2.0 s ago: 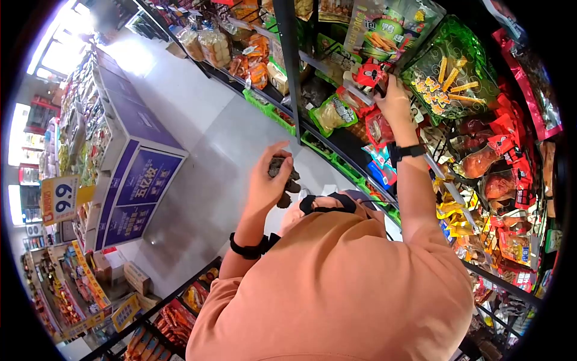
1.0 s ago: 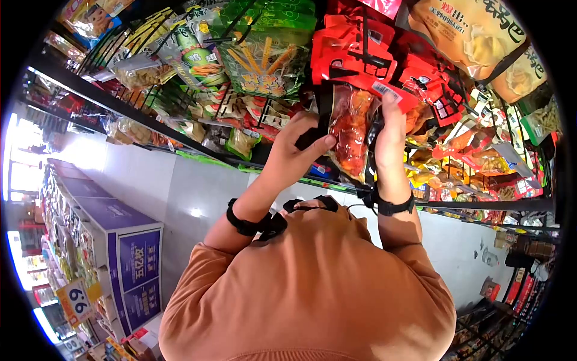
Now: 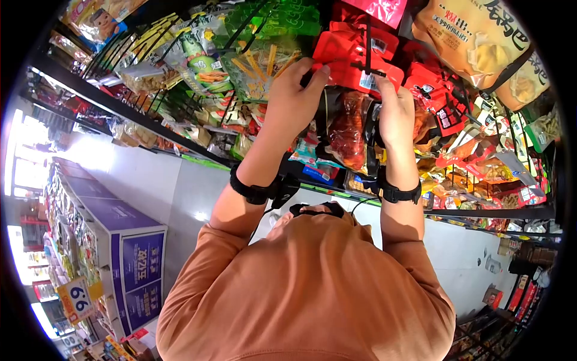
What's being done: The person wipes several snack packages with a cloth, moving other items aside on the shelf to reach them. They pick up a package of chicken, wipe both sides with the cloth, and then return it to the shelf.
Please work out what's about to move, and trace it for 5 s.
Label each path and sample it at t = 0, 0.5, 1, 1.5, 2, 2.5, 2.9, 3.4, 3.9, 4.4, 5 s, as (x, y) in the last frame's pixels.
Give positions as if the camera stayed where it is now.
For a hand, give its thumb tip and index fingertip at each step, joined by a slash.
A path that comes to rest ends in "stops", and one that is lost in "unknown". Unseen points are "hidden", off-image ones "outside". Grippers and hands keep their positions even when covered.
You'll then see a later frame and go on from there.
red-topped chicken leg package: (352, 113) (353, 80) (353, 94) (351, 119) (351, 174) (336, 133) (349, 107) (353, 90) (345, 86) stops
dark gray cloth: (307, 79) (318, 48) (317, 67) (301, 111) (295, 197) (303, 168) (313, 153) (301, 150) (273, 178) (284, 224) (378, 265)
left hand: (329, 67)/(319, 66) (333, 38)/(323, 43) (337, 61)/(323, 58) (319, 114)/(309, 103) (324, 182)/(336, 154) (319, 136)/(326, 128) (330, 114)/(332, 108) (314, 116)/(317, 109) (284, 158)/(288, 142) (278, 238)/(291, 207) (383, 272)/(383, 242)
right hand: (379, 68)/(367, 88) (379, 46)/(374, 67) (362, 68)/(371, 58) (374, 106)/(369, 100) (334, 134)/(333, 127) (394, 120)/(375, 105) (381, 81)/(382, 66) (379, 60)/(383, 52) (347, 85)/(388, 64) (291, 248)/(294, 198) (380, 272)/(385, 252)

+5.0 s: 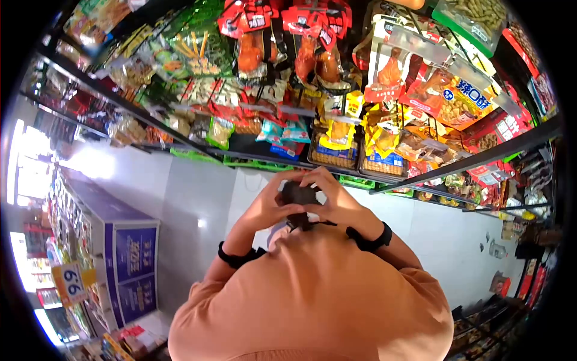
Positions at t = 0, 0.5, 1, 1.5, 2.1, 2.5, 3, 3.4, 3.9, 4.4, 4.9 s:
dark gray cloth: (298, 199) (367, 211) (324, 188) (329, 146) (405, 179) (399, 172) (419, 209) (415, 214) (416, 201) (442, 182) (322, 125)
cream chicken leg package with red bottom: (389, 65) (389, 65) (389, 65) (389, 65) (389, 65) (389, 65) (390, 65) (389, 65) (406, 84) (387, 137) (305, 169)
left hand: (304, 206)/(299, 171) (360, 223)/(366, 189) (306, 171)/(310, 159) (296, 122)/(305, 118) (335, 96)/(345, 93) (340, 117)/(339, 101) (398, 87)/(370, 64) (388, 90)/(373, 76) (396, 102)/(388, 74) (365, 158)/(376, 125) (320, 173)/(324, 124)
right hand: (304, 208)/(303, 183) (367, 195)/(373, 194) (328, 179)/(324, 172) (347, 132)/(334, 127) (436, 159)/(421, 146) (418, 146)/(402, 142) (444, 192)/(431, 182) (435, 198)/(423, 192) (428, 181)/(422, 177) (464, 173)/(461, 161) (310, 149)/(302, 105)

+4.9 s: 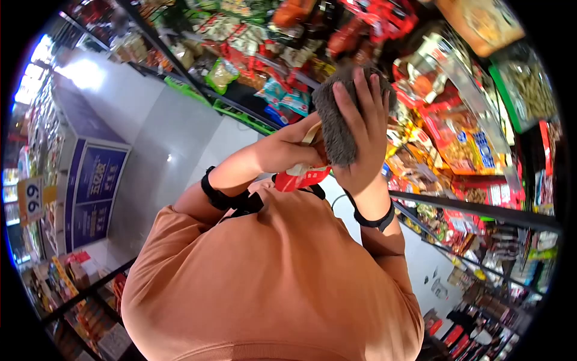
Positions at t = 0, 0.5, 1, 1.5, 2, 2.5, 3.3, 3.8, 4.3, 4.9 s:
dark gray cloth: (347, 113) (267, 71) (322, 139) (450, 225) (374, 207) (372, 194) (215, 179) (284, 159) (382, 176) (425, 168)
cream chicken leg package with red bottom: (308, 149) (234, 108) (312, 110) (406, 189) (380, 167) (364, 171) (207, 95) (283, 117) (384, 139) (389, 146)
left hand: (321, 157)/(344, 110) (236, 133)/(251, 87) (294, 82)/(328, 89) (401, 161)/(409, 163) (356, 120)/(390, 127) (352, 157)/(371, 135) (198, 92)/(219, 82) (267, 98)/(303, 100) (362, 128)/(365, 119) (380, 136)/(389, 129)
right hand: (324, 132)/(336, 84) (275, 87)/(273, 56) (324, 145)/(333, 93) (464, 234)/(478, 212) (348, 221)/(351, 198) (357, 168)/(385, 150) (210, 190)/(198, 150) (283, 148)/(304, 108) (369, 168)/(395, 137) (421, 152)/(432, 138)

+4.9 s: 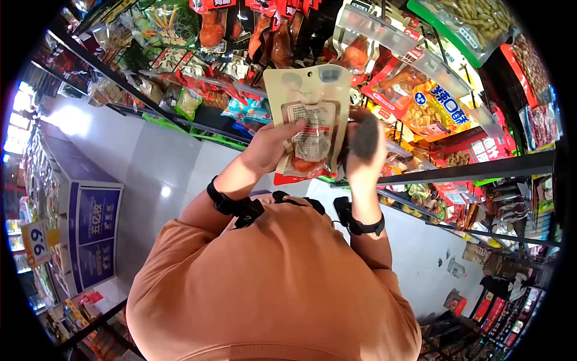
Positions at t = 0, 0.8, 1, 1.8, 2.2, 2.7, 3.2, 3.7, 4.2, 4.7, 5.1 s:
dark gray cloth: (362, 137) (215, 163) (205, 151) (275, 171) (374, 190) (299, 187) (200, 184) (292, 206) (361, 217) (382, 214) (387, 223)
cream chicken leg package with red bottom: (308, 125) (232, 162) (200, 163) (270, 123) (314, 131) (273, 92) (189, 106) (245, 122) (286, 84) stops
left hand: (300, 118)/(315, 109) (223, 180)/(232, 126) (190, 178)/(203, 128) (251, 98)/(282, 98) (282, 88)/(310, 86) (234, 70)/(265, 59) (180, 101)/(202, 93) (233, 123)/(261, 109) (269, 84)/(291, 75) (281, 115)/(303, 93) (363, 63)/(337, 29)
right hand: (352, 122)/(361, 102) (211, 142)/(204, 106) (200, 142)/(195, 113) (264, 189)/(255, 167) (358, 187)/(381, 173) (285, 197)/(297, 157) (204, 186)/(192, 155) (292, 207)/(294, 183) (366, 222)/(371, 196) (382, 214)/(389, 193) (390, 225)/(398, 202)

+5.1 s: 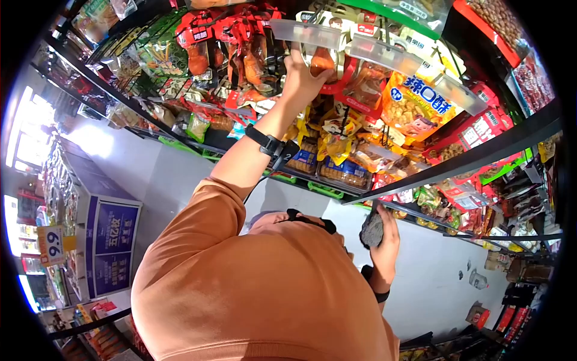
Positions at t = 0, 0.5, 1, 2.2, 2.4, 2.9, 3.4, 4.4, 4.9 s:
dark gray cloth: (371, 228) (370, 244) (325, 224) (132, 202) (142, 194) (222, 164) (306, 202) (295, 212) (326, 141)
cream chicken leg package with red bottom: (322, 59) (313, 75) (293, 146) (165, 200) (165, 194) (220, 178) (261, 178) (215, 201) (218, 198)
left hand: (328, 69)/(297, 42) (317, 82)/(318, 74) (272, 172)/(286, 143) (149, 219)/(159, 191) (148, 216)/(159, 185) (199, 203)/(207, 166) (260, 197)/(268, 181) (211, 210)/(220, 200) (215, 205)/(221, 204)
right hand: (377, 231)/(380, 205) (370, 244)/(377, 223) (331, 221)/(330, 197) (136, 195)/(126, 181) (140, 188)/(145, 165) (216, 157)/(221, 139) (296, 189)/(307, 154) (320, 329)/(299, 229) (323, 250)/(326, 144)

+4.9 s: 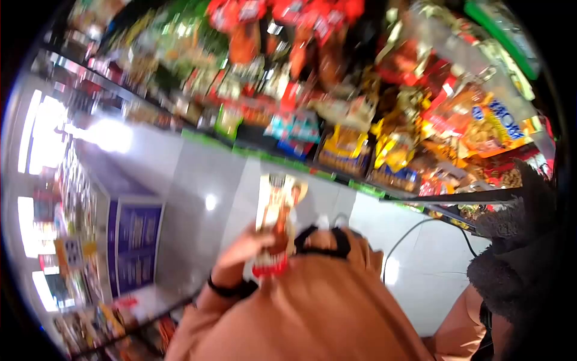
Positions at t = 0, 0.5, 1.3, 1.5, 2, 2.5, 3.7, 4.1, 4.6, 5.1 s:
dark gray cloth: (514, 248) (531, 266) hidden (122, 339) (245, 203) (408, 240) (288, 178) (261, 183) (368, 228) (464, 257)
cream chicken leg package with red bottom: (278, 224) (257, 225) (228, 226) (218, 222) (249, 215) (390, 219) (271, 176) (257, 137) (357, 195) (455, 223)

